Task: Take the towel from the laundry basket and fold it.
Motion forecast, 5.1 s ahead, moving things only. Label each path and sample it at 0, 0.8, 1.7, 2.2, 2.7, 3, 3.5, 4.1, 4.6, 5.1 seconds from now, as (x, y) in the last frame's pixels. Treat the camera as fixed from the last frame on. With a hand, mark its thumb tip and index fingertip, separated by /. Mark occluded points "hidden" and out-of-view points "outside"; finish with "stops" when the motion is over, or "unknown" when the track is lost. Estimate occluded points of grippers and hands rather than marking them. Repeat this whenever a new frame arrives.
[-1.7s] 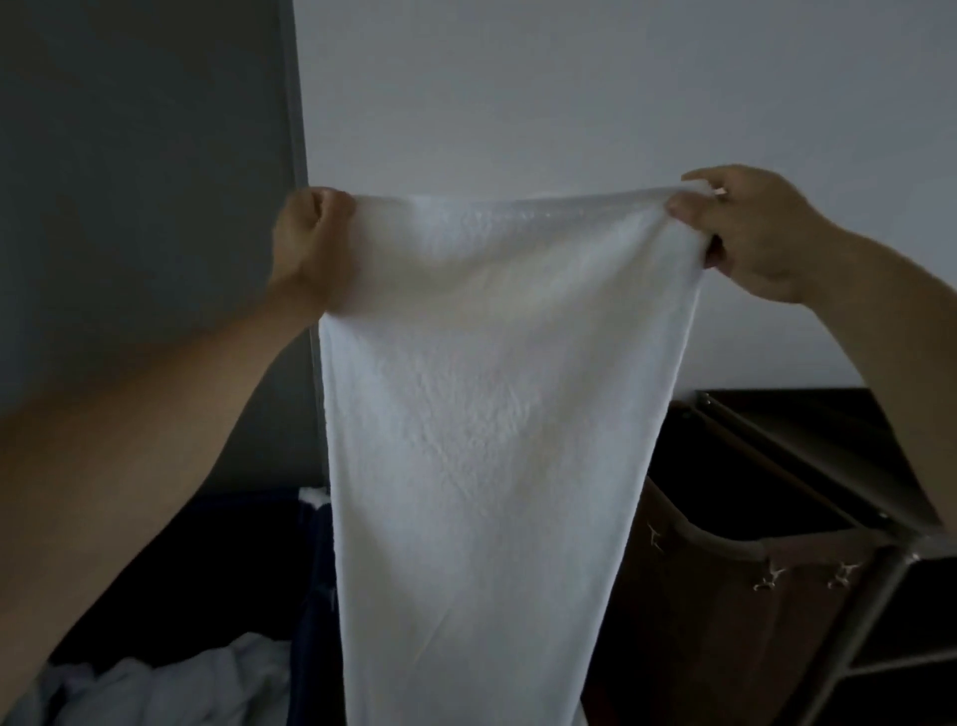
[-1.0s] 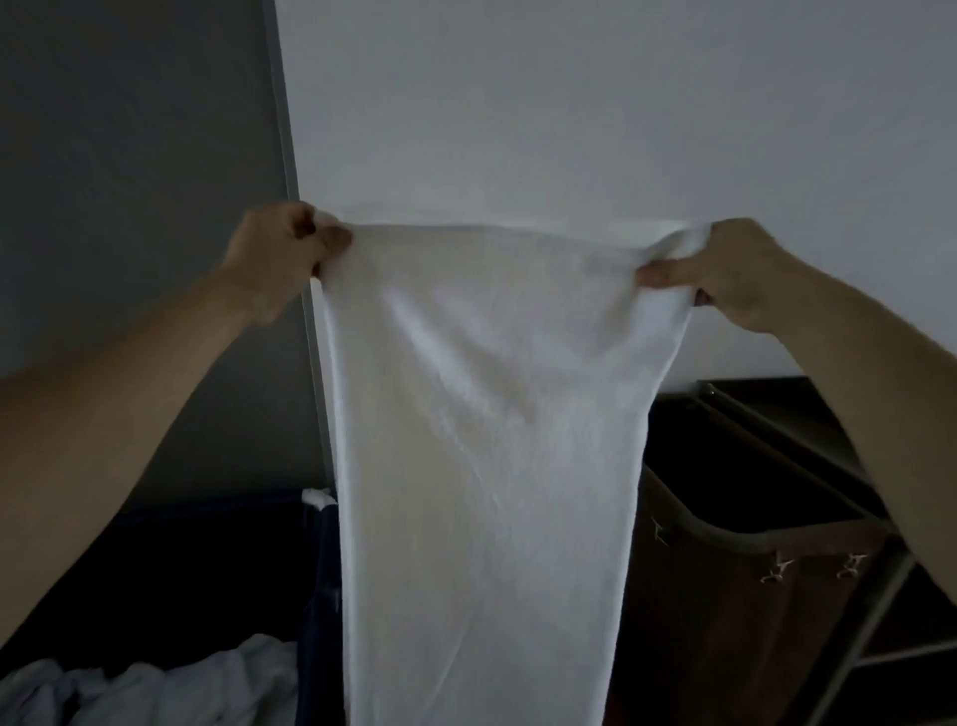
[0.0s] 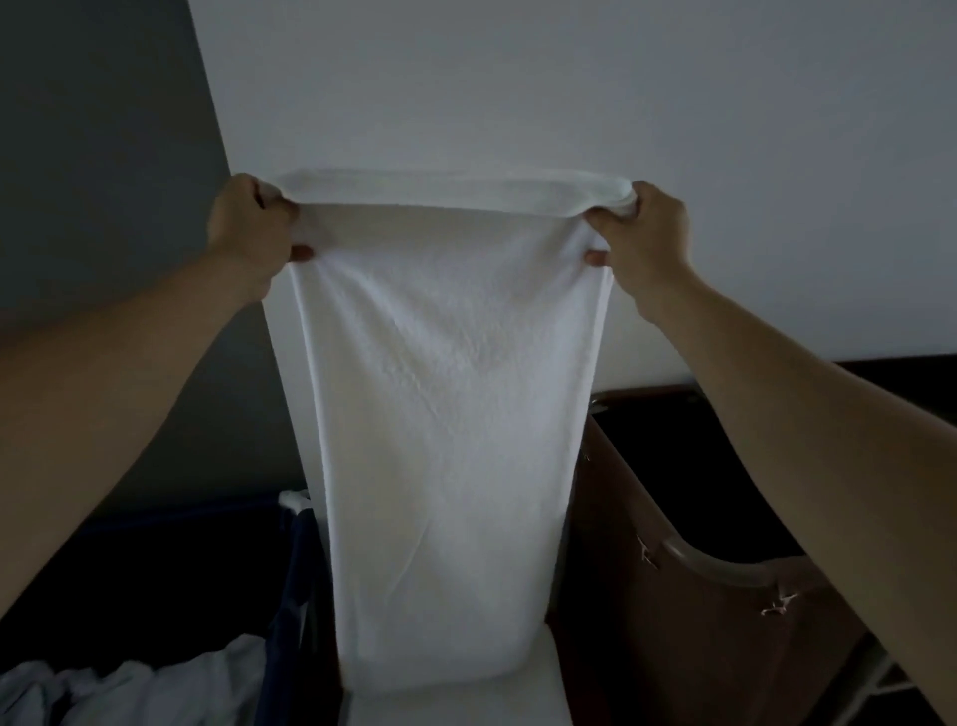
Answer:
white towel: (446, 419) outside outside outside outside outside outside outside (434, 673) outside
left hand: (290, 204)/(282, 205) (110, 662)/(125, 636) outside (384, 685)/(374, 686) (381, 657)/(372, 656) (385, 720)/(348, 699) outside outside (343, 652)/(340, 649) outside
right hand: (583, 210)/(597, 203) (658, 625)/(663, 586) (589, 723)/(583, 717) (551, 690)/(563, 695) (550, 663)/(566, 669) (546, 712)/(570, 720) outside outside (530, 658)/(552, 631) outside

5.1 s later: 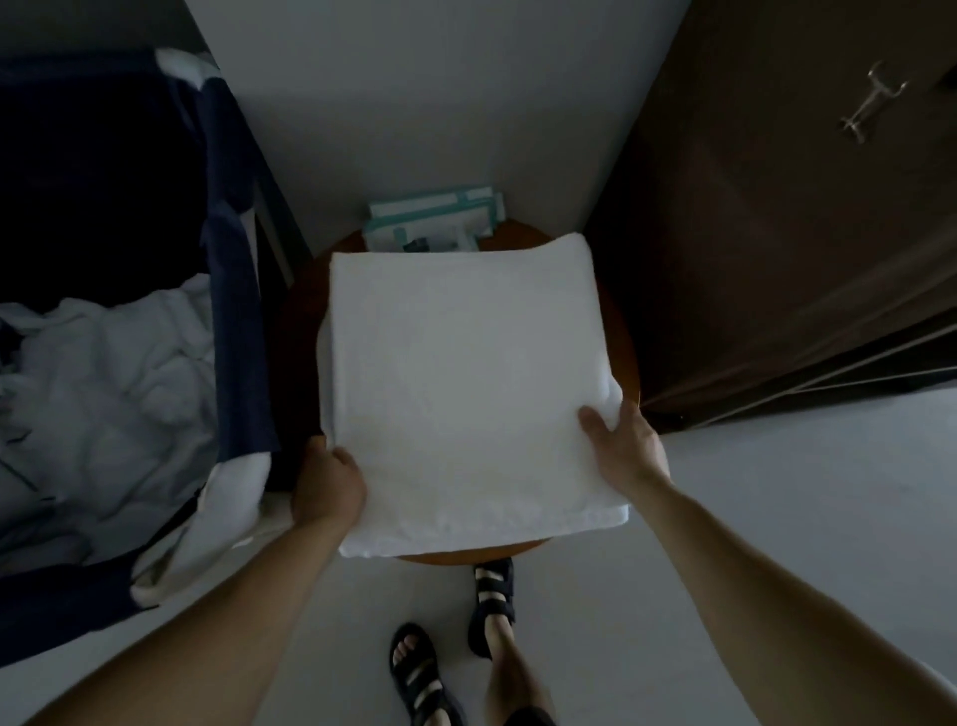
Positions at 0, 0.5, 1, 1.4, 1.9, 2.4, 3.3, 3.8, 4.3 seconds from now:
white towel: (471, 392) (473, 339) stops
white towel: (120, 397) (120, 397) (120, 397) (120, 397) (120, 397) (120, 397) outside outside hidden
left hand: (332, 449)/(328, 448) (417, 425)/(382, 371) (430, 421)/(398, 372) (372, 290)/(333, 231) outside (11, 366)/outside outside outside unknown
right hand: (586, 404)/(609, 406) (543, 404)/(569, 346) (525, 422)/(545, 369) (414, 326)/(433, 270) (37, 299)/(63, 229) (80, 399)/(104, 329) outside unknown

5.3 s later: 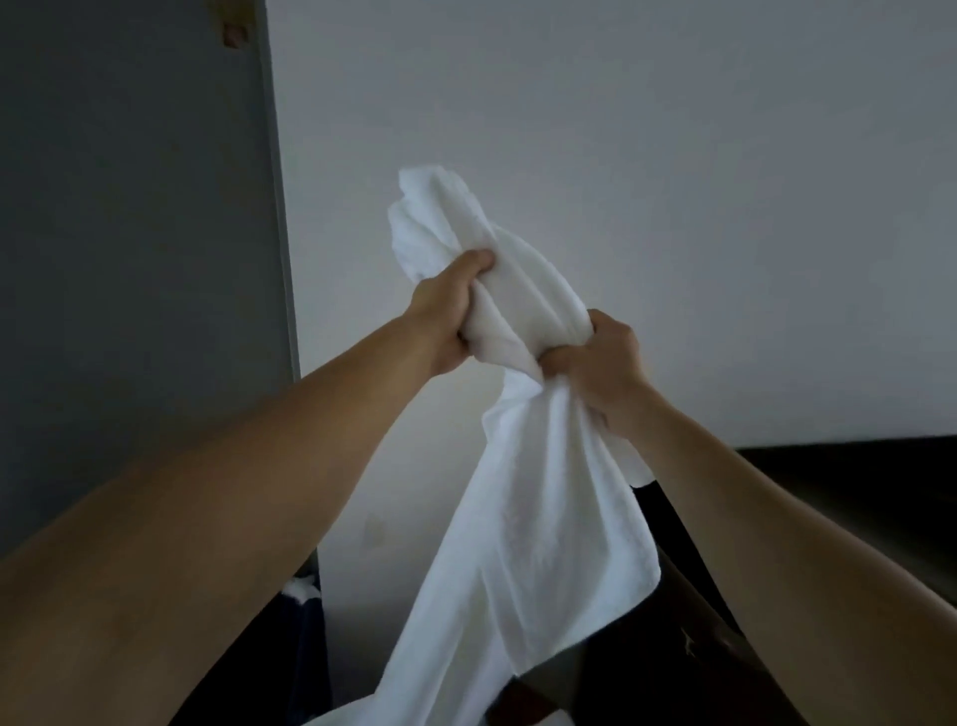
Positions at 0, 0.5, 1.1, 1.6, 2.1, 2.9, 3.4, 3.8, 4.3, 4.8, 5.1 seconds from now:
white towel: (523, 457) (594, 438) (503, 626) (523, 652) (527, 632) (485, 674) (531, 640) (552, 560) (567, 593) (582, 548) (573, 553)
left hand: (500, 262)/(489, 273) (564, 247)/(545, 262) (468, 493)/(472, 512) (459, 521)/(455, 557) (512, 523)/(497, 514) (482, 510)/(493, 525) (513, 553)/(503, 505) (513, 574)/(514, 550) (515, 399)/(491, 433) (533, 541)/(522, 551) (476, 496)/(471, 508)
right hand: (535, 368)/(549, 338) (593, 363)/(610, 339) (498, 557)/(523, 510) (570, 470)/(552, 477) (515, 447)/(514, 458) (481, 592)/(476, 516) (511, 430)/(538, 458) (548, 310)/(558, 325) (615, 367)/(621, 382) (599, 315)/(637, 349) (653, 303)/(681, 330)

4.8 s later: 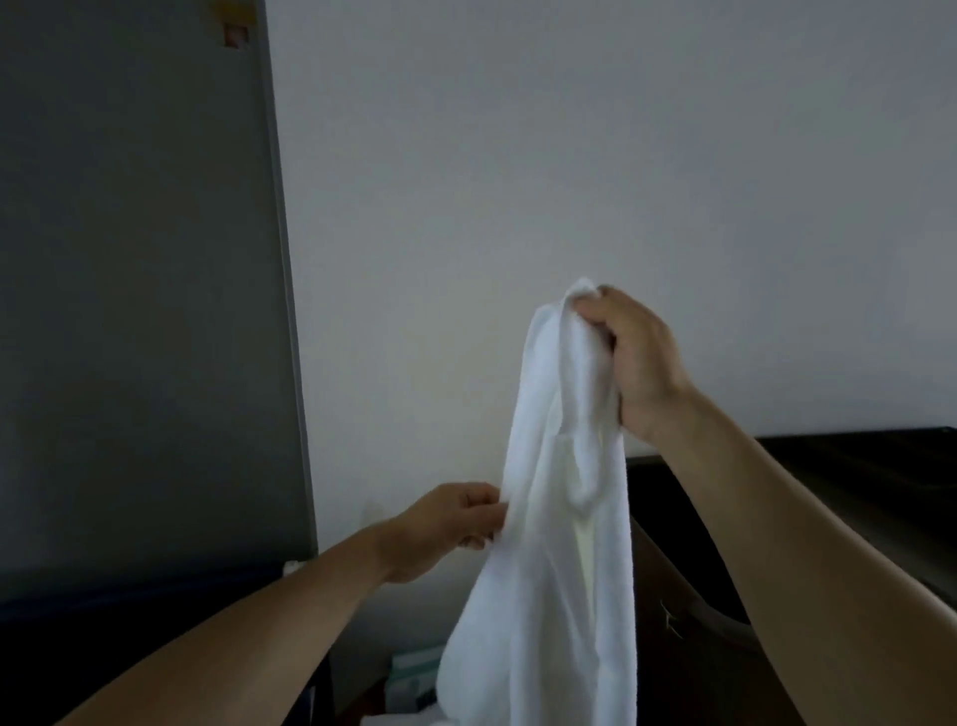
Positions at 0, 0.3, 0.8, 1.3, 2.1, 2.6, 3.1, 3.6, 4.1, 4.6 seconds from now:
white towel: (561, 524) (552, 529) (523, 570) (553, 542) (538, 575) (486, 600) (515, 551) (473, 601) (523, 583) (500, 584)
left hand: (515, 517)/(507, 528) (464, 478)/(458, 487) (514, 376)/(502, 391) (483, 521)/(470, 539) (484, 525)/(456, 538) (519, 369)/(509, 397) (450, 506)/(444, 505) (494, 452)/(478, 442) (403, 530)/(373, 535) (365, 440)/(380, 456)
right hand: (573, 306)/(607, 338) (625, 296)/(651, 321) (557, 402)/(540, 412) (616, 317)/(629, 347) (594, 371)/(622, 396) (511, 453)/(506, 475) (586, 353)/(612, 377) (518, 450)/(500, 456) (621, 416)/(641, 424) (608, 425)/(611, 438)

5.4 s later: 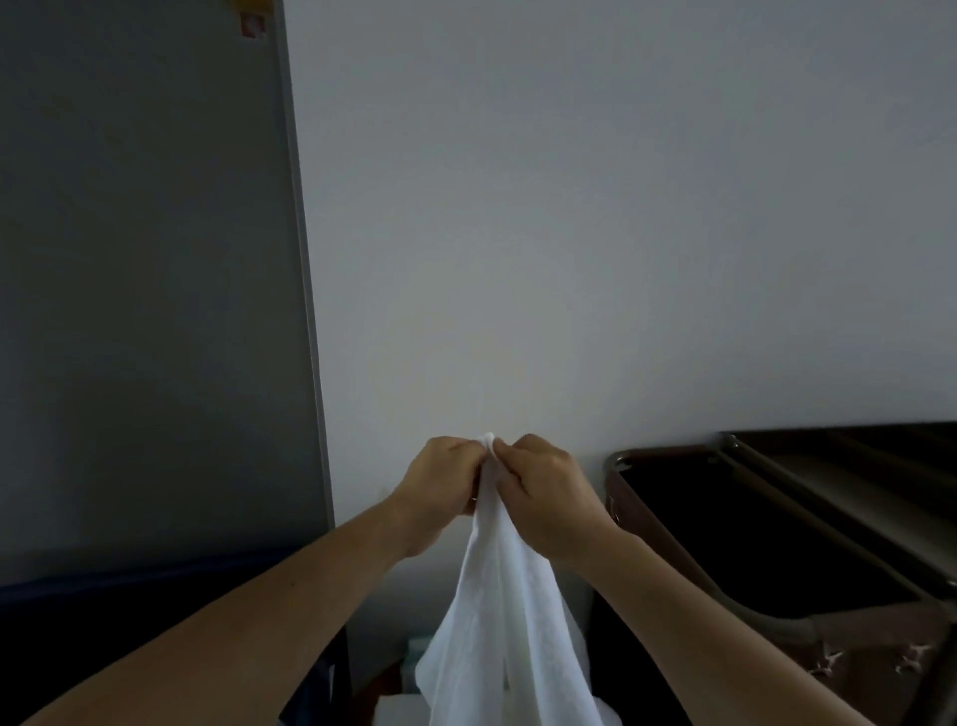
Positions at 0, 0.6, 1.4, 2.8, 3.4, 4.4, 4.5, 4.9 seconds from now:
white towel: (501, 621) (507, 620) (485, 425) (478, 528) (482, 528) (507, 590) (502, 592) (511, 596)
left hand: (484, 450)/(493, 487) (482, 418)/(495, 435) (470, 157)/(457, 194) (430, 271)/(404, 302) (426, 255)/(403, 287) (486, 415)/(527, 414) (491, 432)/(530, 429) (507, 458)/(505, 461)
right hand: (497, 452)/(489, 460) (475, 506)/(457, 463) (514, 282)/(529, 260) (573, 519)/(579, 486) (573, 531)/(587, 571) (504, 430)/(510, 442) (496, 432)/(501, 443) (504, 461)/(520, 454)

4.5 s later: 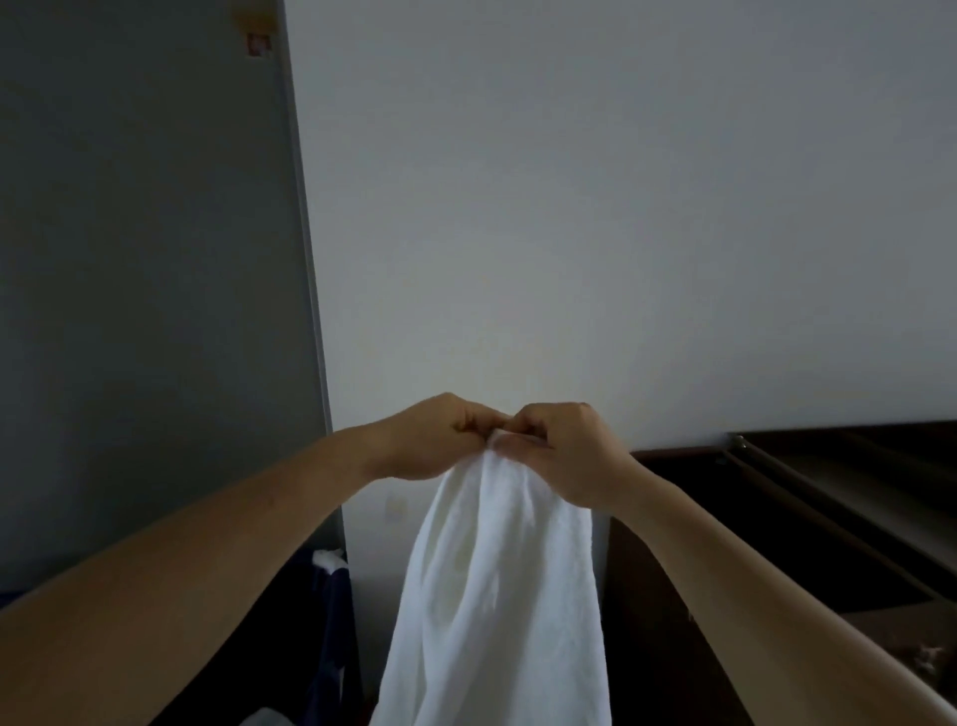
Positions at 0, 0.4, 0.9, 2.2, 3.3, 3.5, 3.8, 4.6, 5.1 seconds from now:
white towel: (501, 591) (510, 596) (519, 424) (537, 563) (538, 647) (531, 633) (500, 566) (486, 512) (474, 517)
left hand: (489, 435)/(528, 431) (506, 460)/(504, 463) (475, 147)/(467, 171) (368, 417)/(373, 433) (562, 516)/(554, 517) (546, 495)/(532, 504) (491, 414)/(504, 410) (433, 287)/(443, 293) (337, 331)/(337, 349)
right hand: (494, 434)/(500, 445) (502, 463)/(518, 456) (618, 347)/(628, 292) (735, 454)/(739, 439) (575, 490)/(556, 488) (567, 476)/(537, 449) (583, 475)/(569, 440) (608, 585)/(591, 557) (621, 395)/(653, 403)

